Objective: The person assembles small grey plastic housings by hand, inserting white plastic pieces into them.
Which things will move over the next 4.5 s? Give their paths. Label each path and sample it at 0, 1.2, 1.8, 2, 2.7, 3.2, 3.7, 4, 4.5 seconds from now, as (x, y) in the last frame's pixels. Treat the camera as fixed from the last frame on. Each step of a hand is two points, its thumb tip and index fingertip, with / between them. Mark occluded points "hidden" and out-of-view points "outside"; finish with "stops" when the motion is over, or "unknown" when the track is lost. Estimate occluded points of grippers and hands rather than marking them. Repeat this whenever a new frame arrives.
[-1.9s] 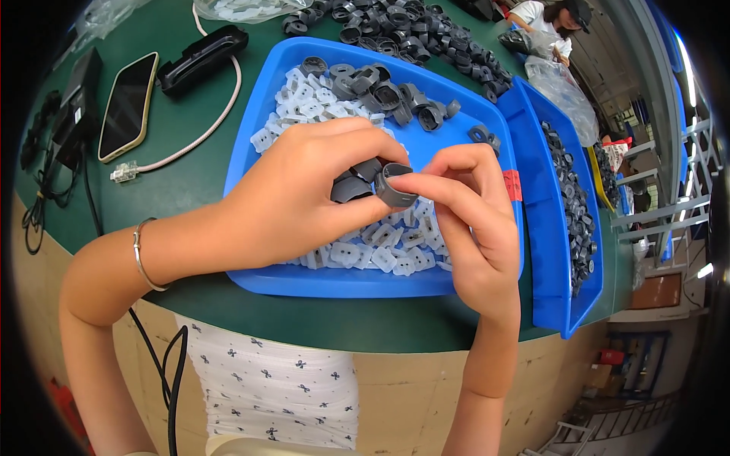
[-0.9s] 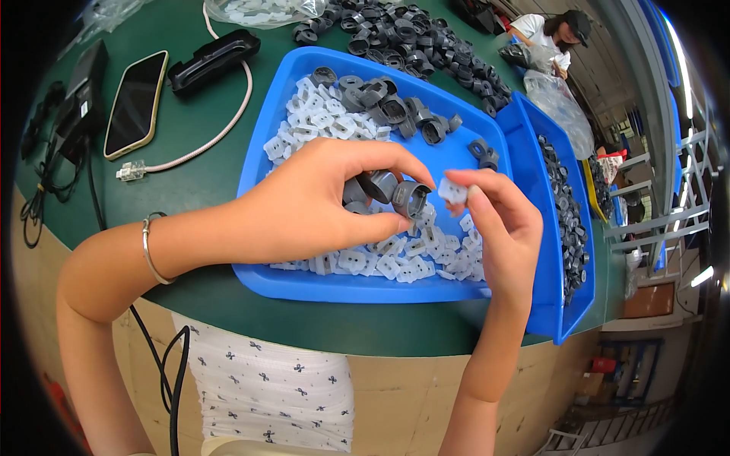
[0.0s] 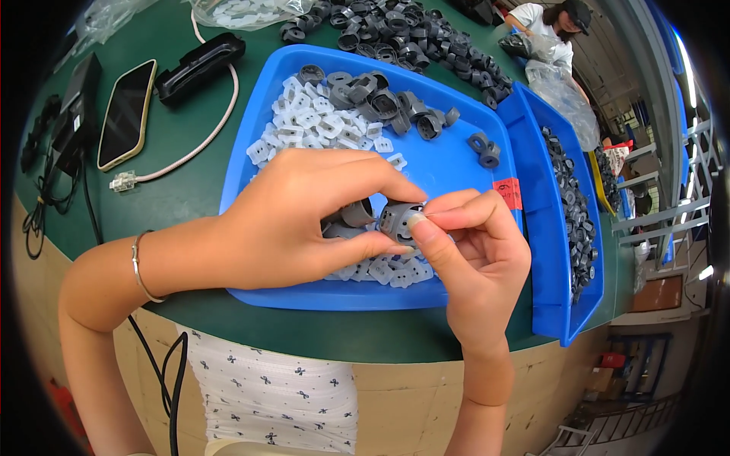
grey plastic housing: (399, 221) (400, 266) (421, 253) (421, 238) (566, 156) hidden hidden hidden hidden
grey plastic housing: (357, 212) hidden hidden (361, 215) (354, 181) (373, 186) (390, 191) (392, 182) (398, 185)
white plastic insert: (408, 222) hidden (421, 253) (421, 238) hidden hidden hidden hidden hidden
left hand: (383, 254)/(407, 202) (379, 276)/(428, 250) (385, 270)/(435, 232) (387, 263)/(434, 223) (376, 122)/(364, 145) (380, 124)/(373, 145) (390, 221)/(408, 163) (387, 219)/(398, 168) (386, 219)/(403, 164)
right hand: (415, 231)/(437, 220) (396, 259)/(393, 237) (444, 261)/(409, 200) (453, 243)/(431, 184) (572, 175)/(562, 158) (383, 202)/(382, 173) (422, 198)/(406, 178) (438, 187)/(445, 172) (419, 206)/(421, 192)

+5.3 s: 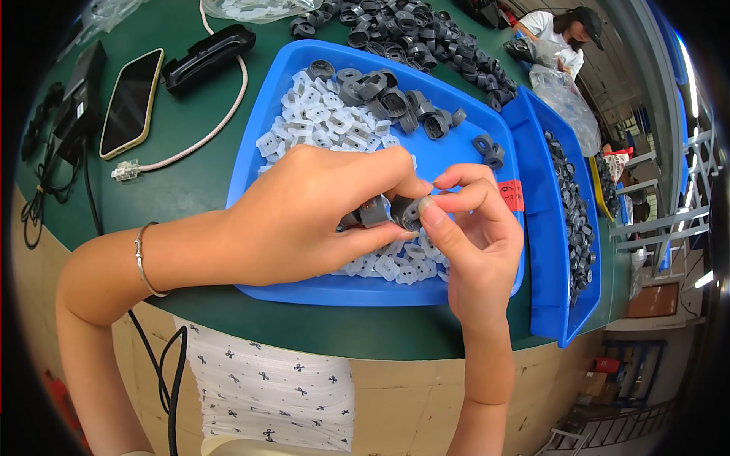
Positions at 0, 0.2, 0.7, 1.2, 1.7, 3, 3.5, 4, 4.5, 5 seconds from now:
grey plastic housing: (408, 211) (408, 211) (418, 235) (407, 255) (411, 264) (423, 213) (489, 165) hidden hidden hidden
grey plastic housing: (373, 211) (374, 211) hidden hidden hidden (367, 204) (384, 141) (403, 140) (416, 177) (403, 176)
grey plastic housing: hidden hidden hidden hidden hidden (345, 210) (350, 181) (340, 164) (346, 191) (352, 192)
white plastic insert: (415, 212) (417, 213) hidden hidden hidden (423, 218) (489, 167) hidden hidden hidden
left hand: (393, 238)/(411, 190) (392, 233)/(416, 192) (397, 248)/(447, 220) (390, 259)/(446, 235) (389, 266)/(451, 249) (410, 252)/(443, 209) (408, 194)/(419, 155) (418, 170)/(443, 135) (401, 216)/(429, 155) (402, 218)/(425, 157)
right hand: (424, 217)/(437, 203) (428, 212)/(446, 196) (435, 237)/(435, 199) (420, 242)/(426, 211) (420, 249)/(427, 227) (454, 234)/(444, 183) (499, 182)/(493, 159) (497, 158)/(481, 152) (412, 175)/(419, 161) (428, 199)/(436, 163)

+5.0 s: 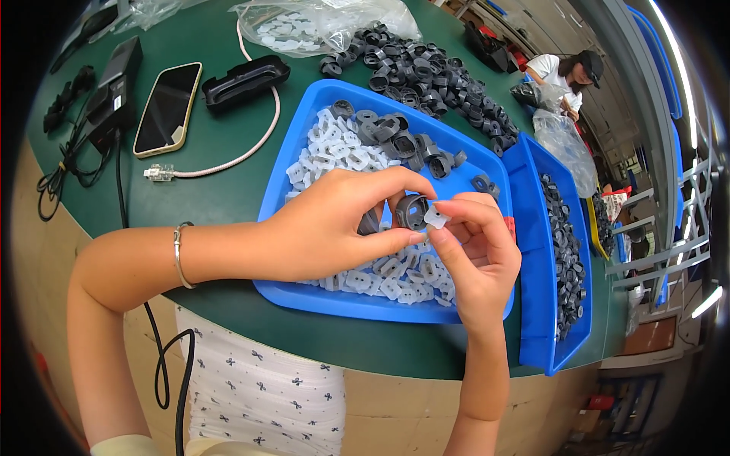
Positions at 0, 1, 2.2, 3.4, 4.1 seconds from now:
grey plastic housing: (412, 212) (415, 235) (417, 240) (430, 258) (455, 217)
grey plastic housing: (368, 222) (368, 240) hidden hidden hidden
white plastic insert: (436, 217) (428, 232) (424, 239) hidden hidden
left hand: (408, 247)/(431, 197) (399, 262)/(413, 220) (395, 260)/(411, 223) (403, 261)/(442, 240) (405, 247)/(433, 211)
right hand: (431, 233)/(440, 203) (435, 232)/(454, 216) (427, 244)/(441, 226) (428, 257)/(425, 241) (461, 227)/(465, 201)

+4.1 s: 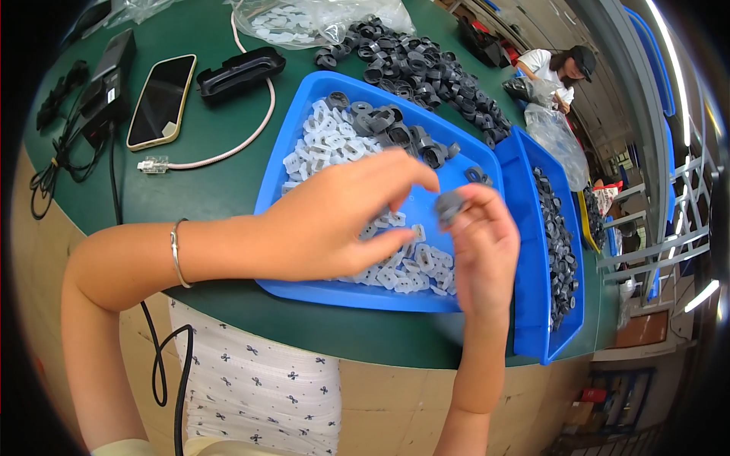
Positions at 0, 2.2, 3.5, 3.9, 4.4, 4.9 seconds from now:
grey plastic housing: hidden (411, 222) (421, 274) (412, 277) (411, 269) hidden
grey plastic housing: hidden hidden (388, 225) (389, 234) (393, 214) (397, 192)
white plastic insert: hidden (437, 229) hidden hidden (411, 269) hidden
left hand: (401, 235)/(429, 199) (400, 252)/(427, 200) (389, 277)/(434, 262) (394, 280)/(416, 260) (392, 285)/(411, 240) (402, 219)/(435, 190)
right hand: (455, 215)/(459, 191) (437, 238)/(456, 219) (409, 274)/(404, 250) (401, 265)/(400, 246) (417, 270)/(416, 230) (578, 220)/(574, 194)

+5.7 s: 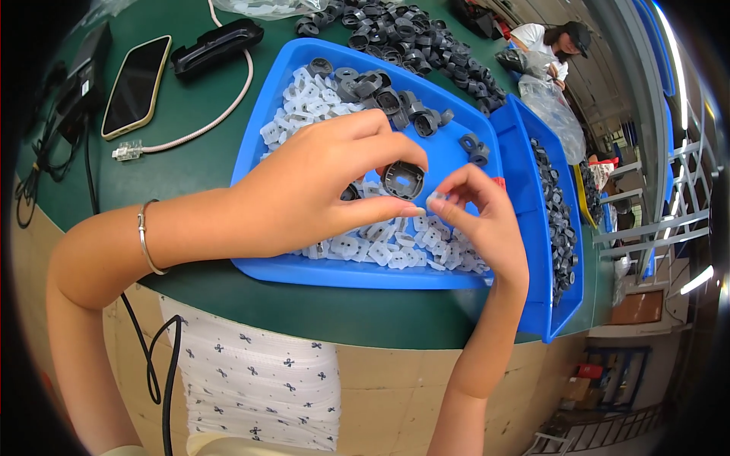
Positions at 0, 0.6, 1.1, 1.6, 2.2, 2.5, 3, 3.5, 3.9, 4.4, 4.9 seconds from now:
grey plastic housing: (403, 179) (393, 184) (396, 190) (403, 213) (400, 241) (406, 235) (417, 224) (412, 222) hidden hidden hidden
grey plastic housing: (350, 193) (349, 198) (348, 200) (347, 204) hidden hidden hidden hidden hidden (403, 205) (398, 211)
white plastic insert: (437, 201) (420, 185) (400, 193) (406, 214) (411, 218) (414, 220) (418, 224) hidden hidden hidden hidden
white plastic insert: hidden hidden hidden hidden hidden hidden hidden hidden hidden (428, 219) (408, 203)
left hand: (393, 212)/(421, 165) (383, 212)/(411, 171) (385, 217)/(412, 174) (390, 236)/(423, 195) (382, 232)/(431, 230) (385, 226)/(435, 223) (393, 250)/(441, 215) (389, 237)/(437, 199) (341, 214)/(357, 184) (375, 219)/(413, 187) (377, 234)/(403, 186)
right hand: (428, 213)/(437, 201) (425, 199)/(435, 173) (412, 198)/(426, 194) (414, 214)/(415, 196) (397, 241)/(395, 223) (401, 234)/(402, 218) (431, 234)/(418, 203) (413, 225)/(407, 191) (583, 196)/(576, 175) (424, 221)/(430, 202) (409, 206)/(428, 196)

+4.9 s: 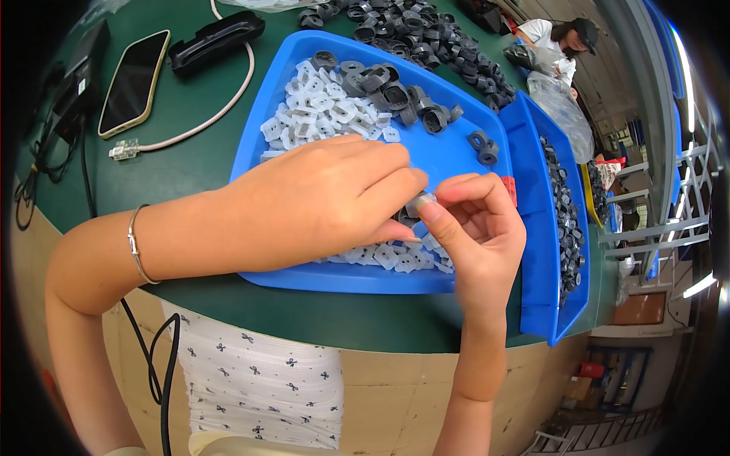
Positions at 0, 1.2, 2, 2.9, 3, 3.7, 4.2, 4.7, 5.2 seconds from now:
grey plastic housing: (408, 213) (415, 235) hidden hidden hidden (483, 223) hidden hidden hidden
left hand: (385, 237)/(413, 187) (385, 249)/(428, 206) (377, 248)/(439, 220) (348, 256)/(375, 227) (349, 256)/(374, 229) (197, 108)/(208, 19) (100, 332)/(95, 319) (101, 347)/(103, 329) (71, 343)/(69, 335)
right hand: (420, 208)/(440, 198) (419, 224)/(442, 201) (424, 234)/(426, 199) (369, 239)/(371, 219) (370, 232)/(365, 214) (477, 221)/(484, 215) (574, 278)/(580, 265) (561, 288)/(563, 279) (475, 274)/(481, 247)

